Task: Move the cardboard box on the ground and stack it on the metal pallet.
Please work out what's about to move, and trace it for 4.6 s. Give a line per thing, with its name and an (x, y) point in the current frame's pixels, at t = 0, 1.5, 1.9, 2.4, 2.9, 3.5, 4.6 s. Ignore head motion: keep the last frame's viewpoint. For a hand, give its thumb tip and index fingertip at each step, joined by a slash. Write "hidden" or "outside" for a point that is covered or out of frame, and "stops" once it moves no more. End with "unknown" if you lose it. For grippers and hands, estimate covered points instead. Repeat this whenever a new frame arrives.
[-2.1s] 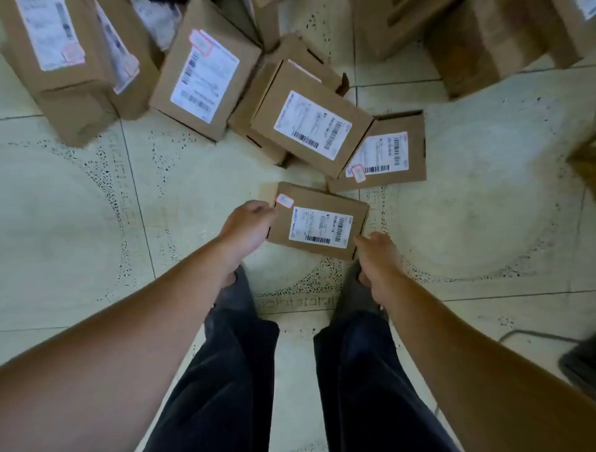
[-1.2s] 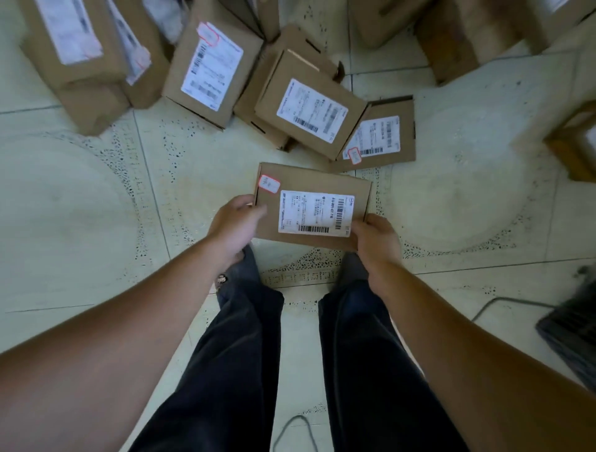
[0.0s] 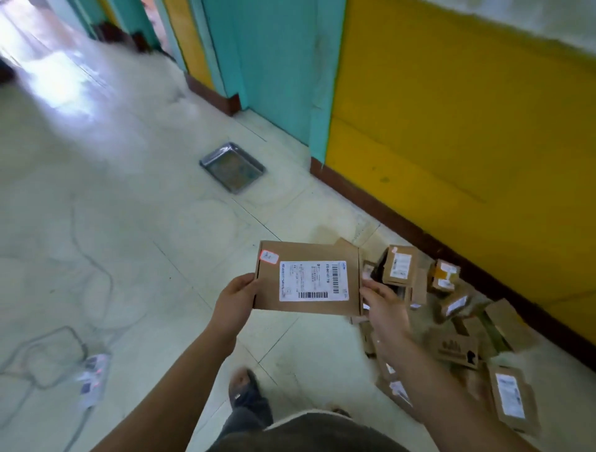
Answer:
brown cardboard box with white label and corner sticker: (308, 278) (96, 92) (112, 75) (162, 79) (197, 109) (226, 152) (230, 157)
left hand: (262, 281)/(269, 279) (52, 80)/(60, 87) (79, 56)/(86, 62) (138, 64)/(143, 64) (180, 95)/(185, 98) (212, 142)/(215, 144) (215, 146)/(220, 148)
right hand: (359, 288)/(353, 283) (118, 87)/(116, 85) (126, 74)/(125, 70) (173, 78)/(173, 76) (203, 106)/(202, 109) (229, 151)/(229, 153) (230, 157)/(233, 158)

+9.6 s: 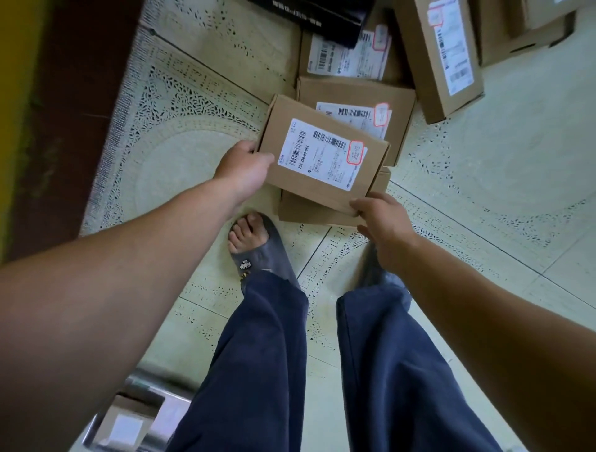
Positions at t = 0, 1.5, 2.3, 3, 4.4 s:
brown cardboard box with red-edged sticker on white label: (322, 155) hidden hidden outside outside

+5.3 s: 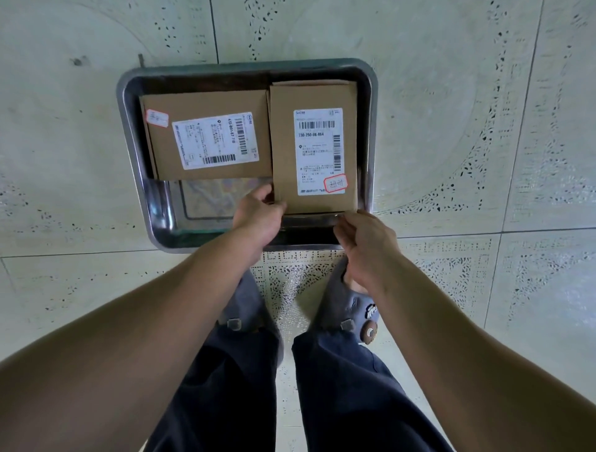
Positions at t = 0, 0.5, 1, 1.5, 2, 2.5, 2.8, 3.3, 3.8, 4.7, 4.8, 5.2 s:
left hand: (284, 199)/(274, 180) (283, 200)/(275, 179) (291, 259)/(315, 255) unknown
right hand: (342, 216)/(345, 210) (341, 228)/(342, 222) (410, 318)/(393, 311) unknown

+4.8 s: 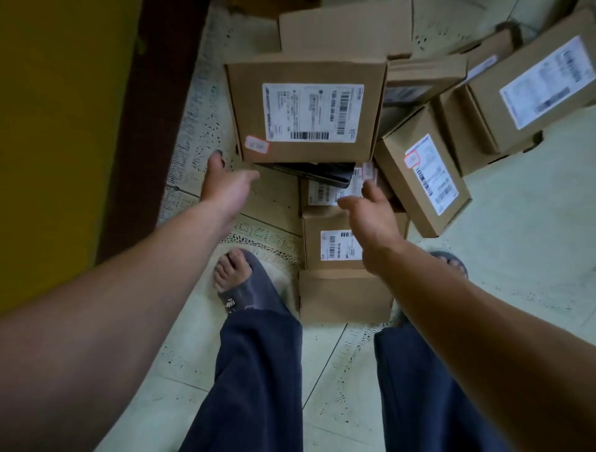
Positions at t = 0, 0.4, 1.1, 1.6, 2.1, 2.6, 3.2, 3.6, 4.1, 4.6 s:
black printed box with barcode: (312, 172) (305, 179) (313, 218) (357, 295) hidden hidden hidden hidden outside outside
left hand: (255, 172)/(221, 149) (259, 177)/(252, 156) (256, 240)/(252, 229) (272, 385)/(275, 381) unknown
right hand: (345, 203)/(360, 179) (340, 198)/(340, 176) (383, 245)/(371, 226) (505, 337)/(473, 302) unknown

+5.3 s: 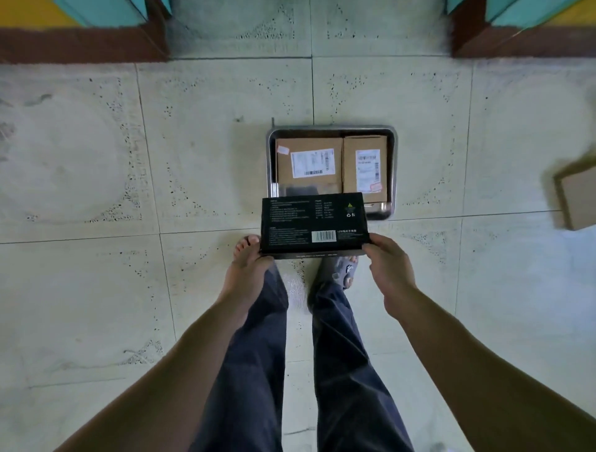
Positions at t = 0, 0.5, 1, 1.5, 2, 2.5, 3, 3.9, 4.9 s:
black printed box with barcode: (314, 224) (317, 204) (312, 204) (313, 199) (312, 199) (314, 201) (314, 201) (314, 201) hidden
left hand: (272, 257)/(281, 249) (291, 222)/(294, 215) (289, 228)/(290, 218) (290, 229)/(282, 205) (291, 234)/(291, 209) (305, 229)/(306, 212) (337, 236)/(335, 229) outside outside
right hand: (368, 245)/(359, 233) (349, 224)/(342, 218) (343, 223)/(336, 216) (336, 223)/(339, 208) (327, 235)/(326, 212) (335, 234)/(335, 214) (397, 266)/(397, 248) outside outside

